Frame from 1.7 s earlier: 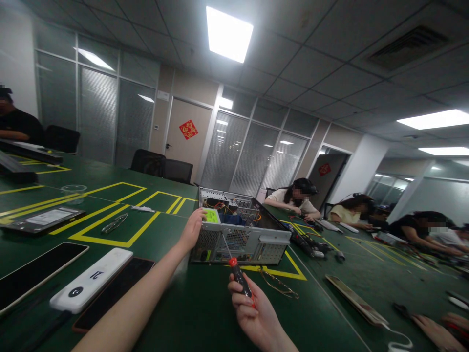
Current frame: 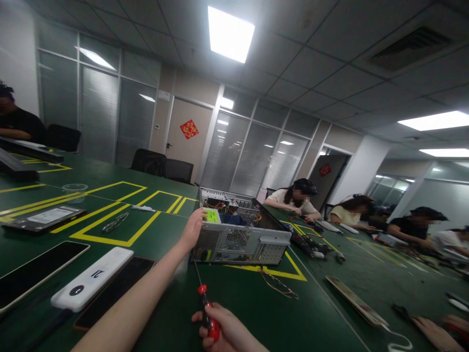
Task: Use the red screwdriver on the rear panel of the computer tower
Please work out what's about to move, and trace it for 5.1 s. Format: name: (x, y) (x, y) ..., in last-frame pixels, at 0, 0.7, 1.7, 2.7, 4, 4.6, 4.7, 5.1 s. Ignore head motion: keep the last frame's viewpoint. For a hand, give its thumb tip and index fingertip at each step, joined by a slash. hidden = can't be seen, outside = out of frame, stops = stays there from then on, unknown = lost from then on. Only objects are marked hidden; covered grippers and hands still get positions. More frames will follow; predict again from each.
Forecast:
right hand: (201, 302)/(205, 306) (196, 296)/(198, 305) (201, 296)/(197, 308) (204, 298)/(190, 308) (201, 295)/(193, 304) (198, 298)/(190, 309) (199, 299)/(190, 308) (204, 300)/(198, 310)

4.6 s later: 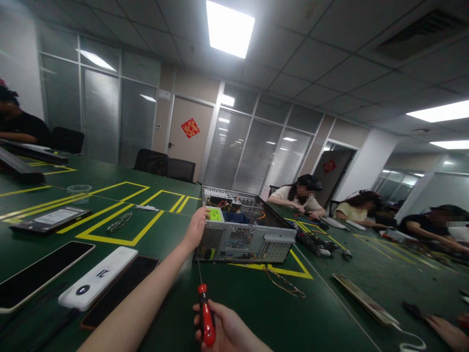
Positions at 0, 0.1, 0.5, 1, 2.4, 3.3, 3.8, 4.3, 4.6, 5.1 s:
red and black screwdriver: (204, 298) (205, 299) (207, 297) (207, 298) (219, 273) (220, 272) (211, 267) (209, 267) (204, 266) (211, 269)
right hand: (204, 298)/(196, 308) (205, 298)/(196, 308) (209, 299)/(203, 309) (202, 297)/(201, 312) (221, 274)/(213, 276) (222, 276)/(212, 275) (214, 280)/(203, 278) (208, 273)/(202, 275) (206, 289)/(196, 276) (203, 281)/(200, 276)

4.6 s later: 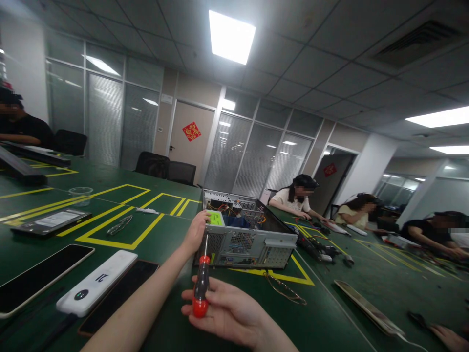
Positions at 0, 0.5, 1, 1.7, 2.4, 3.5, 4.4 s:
red and black screwdriver: (204, 271) (211, 273) (201, 273) (206, 274) (213, 269) (227, 301) (228, 300)
right hand: (206, 295)/(196, 281) (203, 286)/(200, 280) (198, 303)/(192, 284) (205, 295)/(197, 284) (210, 277)/(206, 284) (223, 309)/(224, 315) (224, 309)/(225, 315)

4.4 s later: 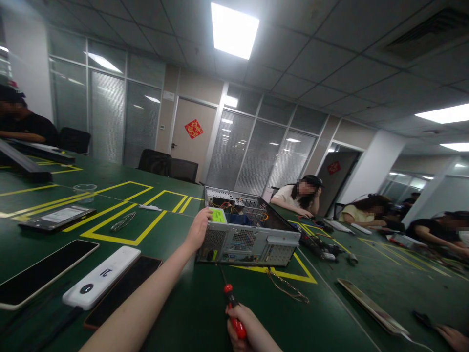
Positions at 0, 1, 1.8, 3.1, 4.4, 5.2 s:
red and black screwdriver: (230, 297) (228, 301) (230, 296) (221, 299) (227, 295) (224, 295)
right hand: (226, 306)/(227, 311) (219, 314)/(224, 314) (222, 302)/(225, 308) (226, 332)/(215, 311) (224, 306)/(223, 312) (225, 309)/(219, 307)

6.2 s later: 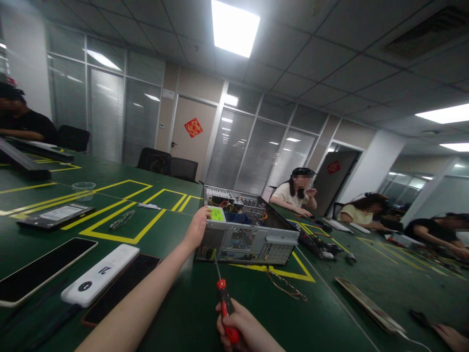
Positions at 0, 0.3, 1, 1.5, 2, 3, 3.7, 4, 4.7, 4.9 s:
red and black screwdriver: (224, 293) (224, 278) (224, 271) (227, 265) (220, 269) stops
right hand: (220, 315)/(217, 307) (222, 289)/(216, 286) (221, 281)/(216, 279) (227, 264)/(224, 285) (223, 273)/(217, 280) (223, 265)/(220, 278) (223, 268)/(219, 276) (221, 266)/(213, 275) (223, 261)/(222, 273) (223, 261)/(225, 271)

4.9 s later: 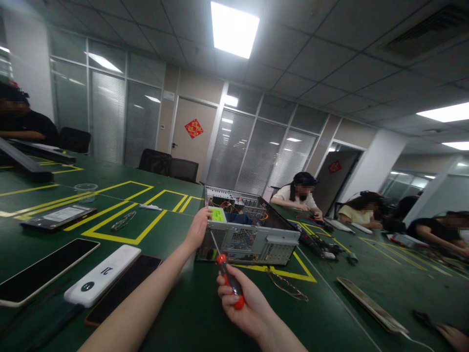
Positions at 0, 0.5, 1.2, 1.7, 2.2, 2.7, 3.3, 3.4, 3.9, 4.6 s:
red and black screwdriver: (224, 268) (230, 277) (241, 295) (237, 296) (230, 300) stops
right hand: (224, 262)/(226, 271) (230, 270)/(224, 281) (239, 289)/(234, 299) (232, 291)/(233, 298) (233, 293)/(222, 300) (231, 294)/(225, 303) (226, 297)/(229, 301) stops

